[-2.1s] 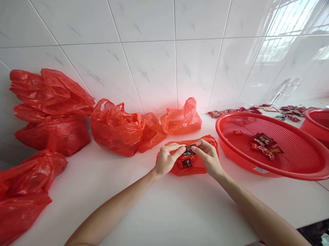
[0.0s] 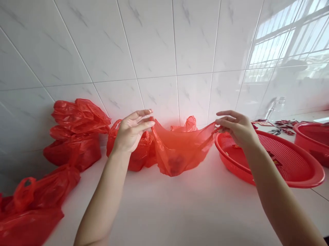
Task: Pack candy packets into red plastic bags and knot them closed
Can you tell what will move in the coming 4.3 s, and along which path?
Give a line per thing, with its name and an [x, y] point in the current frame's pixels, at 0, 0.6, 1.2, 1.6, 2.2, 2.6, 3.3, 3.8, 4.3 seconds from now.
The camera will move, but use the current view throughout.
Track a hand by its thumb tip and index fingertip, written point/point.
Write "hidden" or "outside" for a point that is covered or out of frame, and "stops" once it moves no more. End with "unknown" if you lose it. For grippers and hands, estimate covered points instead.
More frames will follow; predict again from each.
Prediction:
red plastic bag: [181, 150] [193, 152] [192, 153] [191, 159] [191, 162] [193, 169] [195, 172] [195, 171] [196, 168]
left hand: [156, 124]/[152, 115] [193, 117]/[194, 107] [181, 114]/[190, 109] [178, 124]/[178, 114] [188, 149]/[183, 148] [194, 140]/[186, 147] [199, 141]/[193, 149] [197, 142]/[199, 148] [188, 145]/[188, 142]
right hand: [213, 122]/[214, 118] [183, 113]/[186, 111] [196, 132]/[194, 139] [205, 130]/[204, 137] [206, 135]/[208, 142] [206, 135]/[206, 141] [201, 153]/[200, 153] [199, 152]/[200, 141] [211, 146]/[212, 154]

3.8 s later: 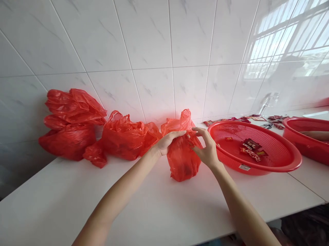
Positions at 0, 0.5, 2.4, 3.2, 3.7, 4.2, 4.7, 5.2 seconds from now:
red plastic bag: [184, 158] [186, 156] hidden hidden [25, 182] stops
red plastic bag: [181, 122] [181, 122] [181, 122] [181, 122] [181, 122] [181, 128] [185, 132] [174, 144]
left hand: [188, 131]/[189, 137] [180, 136]/[181, 133] unknown
right hand: [190, 142]/[190, 130] [200, 135]/[201, 143] [192, 142]/[190, 136] [205, 147]/[205, 151] [197, 152]/[198, 155] [191, 162]/[188, 163] [188, 157]/[182, 148] [191, 153]/[191, 159]

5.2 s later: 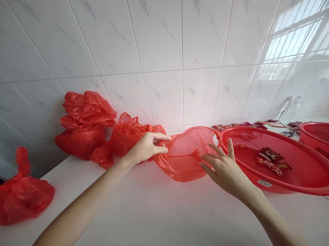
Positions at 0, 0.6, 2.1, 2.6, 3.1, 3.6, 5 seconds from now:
red plastic bag: [187, 155] [187, 167] [192, 170] [191, 174] [194, 173] [199, 174] [198, 175]
handful of candy packets: [270, 161] [270, 161] [270, 161] [270, 161] [270, 161] [270, 161] [249, 157]
left hand: [169, 150]/[173, 140] [165, 157]/[172, 148] [182, 181]/[181, 167] [176, 185]/[177, 175] [184, 186]/[185, 172] [180, 180]/[183, 178] [179, 181]/[179, 186]
right hand: [202, 161]/[202, 168] [201, 181]/[196, 180] [210, 183]/[196, 161] [212, 185]/[201, 166] unknown

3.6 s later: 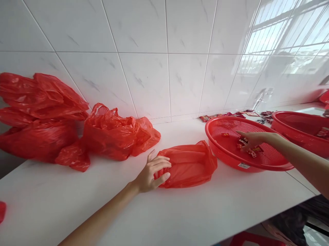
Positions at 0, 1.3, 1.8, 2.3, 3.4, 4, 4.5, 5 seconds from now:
handful of candy packets: [248, 146] [231, 144] [229, 144] [226, 143] [225, 135] [224, 135] [229, 148] [222, 141]
left hand: [169, 173]/[171, 170] [167, 174]/[167, 178] stops
right hand: [244, 145]/[237, 132] [230, 149]/[225, 141] unknown

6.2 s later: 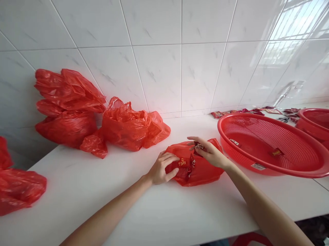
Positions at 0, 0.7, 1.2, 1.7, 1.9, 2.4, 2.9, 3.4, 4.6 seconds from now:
red plastic bag: [196, 165] [195, 159] [194, 157] [194, 157] [194, 157] [193, 160] [194, 157] stops
red and gold candy packet: [277, 152] [277, 152] [266, 149] [258, 147] [256, 146] [198, 149] hidden hidden hidden
red candy packet with white label: hidden [195, 171] [194, 167] [194, 166] [195, 167] [195, 170] [189, 161] [192, 158] [189, 168]
left hand: [178, 168]/[180, 162] [195, 175]/[195, 174] [188, 169]/[191, 167] [188, 170]/[190, 168] [189, 170]/[191, 168] [192, 174]/[189, 173] [187, 163]/[188, 165] [188, 159]/[190, 165] [189, 155]/[190, 158]
right hand: [196, 149]/[187, 140] [191, 162]/[184, 159] [224, 126]/[219, 120] unknown

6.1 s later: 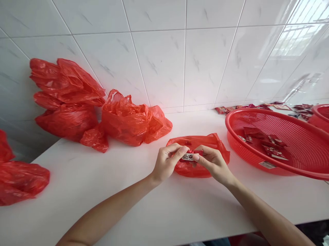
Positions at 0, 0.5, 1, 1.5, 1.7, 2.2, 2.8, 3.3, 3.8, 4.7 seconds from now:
red candy packet with white label: [188, 156] [194, 160] [194, 156] [192, 150] [192, 150] [194, 152] [193, 158] [192, 159] [194, 153] [191, 148]
left hand: [188, 147]/[189, 158] [194, 155]/[195, 156] [190, 150]/[191, 160] [188, 147]/[184, 161] [189, 147]/[182, 162] [189, 151]/[181, 165] [190, 153]/[193, 154] [191, 153]/[194, 157] unknown
right hand: [193, 156]/[193, 161] [195, 153]/[196, 158] [197, 148]/[199, 155] [196, 149]/[197, 160] [198, 149]/[197, 159] [197, 154]/[198, 163] [194, 158]/[196, 165] [196, 153]/[198, 159] [199, 147]/[199, 153] [199, 151]/[195, 159]

